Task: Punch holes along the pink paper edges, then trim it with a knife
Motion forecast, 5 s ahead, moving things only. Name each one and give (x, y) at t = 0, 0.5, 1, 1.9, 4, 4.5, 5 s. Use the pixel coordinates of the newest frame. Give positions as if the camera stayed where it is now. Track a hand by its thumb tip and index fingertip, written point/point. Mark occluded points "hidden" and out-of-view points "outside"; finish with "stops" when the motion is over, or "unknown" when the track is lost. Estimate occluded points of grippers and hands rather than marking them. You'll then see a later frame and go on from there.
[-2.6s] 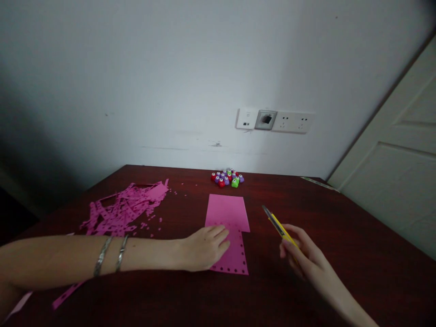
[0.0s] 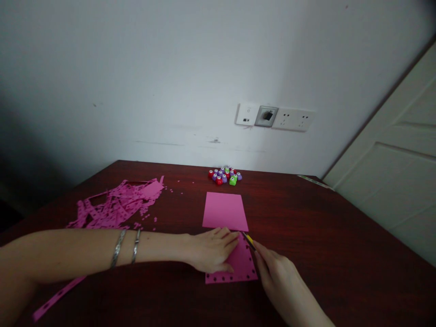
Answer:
yellow utility knife: (255, 246) (252, 246) (250, 246) (251, 256) hidden hidden (286, 266)
pink paper with punched edges: (230, 256) (230, 256) (230, 256) (230, 256) (230, 256) (227, 261) (225, 267)
left hand: (236, 275)/(242, 241) (236, 277)/(241, 239) (236, 278)/(239, 241) (235, 275)/(242, 242) (236, 277)/(244, 239) (240, 273)/(237, 236) (223, 278)/(236, 261)

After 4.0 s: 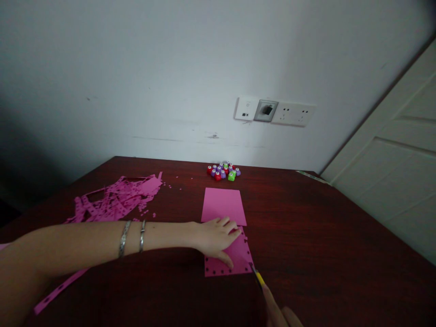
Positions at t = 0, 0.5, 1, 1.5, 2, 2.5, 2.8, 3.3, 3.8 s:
yellow utility knife: hidden hidden (284, 256) (263, 251) (255, 245) (253, 243) (250, 244) stops
pink paper with punched edges: (228, 249) (228, 253) (226, 258) (239, 261) (234, 259) stops
left hand: (236, 266)/(243, 231) (240, 263)/(237, 229) (224, 268)/(237, 252) (231, 267)/(240, 244) (230, 263)/(237, 241) (229, 264)/(236, 242) (233, 262)/(239, 233) (235, 268)/(238, 232) (234, 271)/(238, 232)

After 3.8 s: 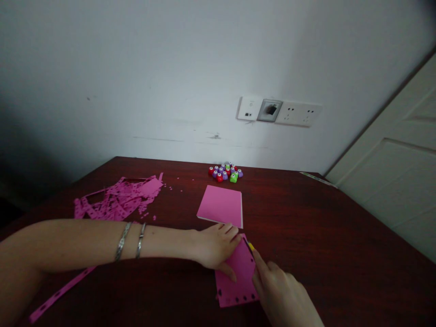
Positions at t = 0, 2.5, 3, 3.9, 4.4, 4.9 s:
yellow utility knife: (253, 250) hidden hidden (263, 258) (254, 250) (252, 248)
pink paper with punched edges: (237, 269) (237, 269) (241, 270) (231, 259) (229, 258) (228, 257)
left hand: (240, 281)/(243, 237) (242, 283)/(244, 238) (237, 274)/(251, 262) (235, 274)/(241, 250) (235, 278)/(240, 242) (233, 276)/(239, 238)

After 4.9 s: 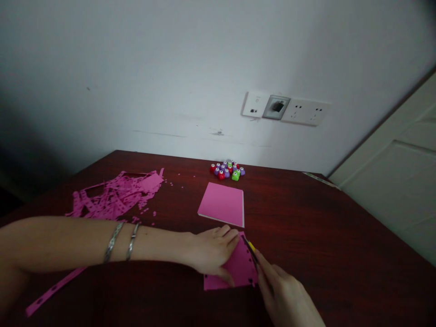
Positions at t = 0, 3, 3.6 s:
yellow utility knife: (253, 251) (278, 273) (263, 265)
pink paper with punched edges: (229, 260) (234, 278) (236, 277)
left hand: (234, 280)/(241, 240) (246, 296)/(249, 255) (249, 291)/(244, 250)
right hand: (264, 271)/(250, 249) (294, 303)/(272, 273) (275, 292)/(259, 262)

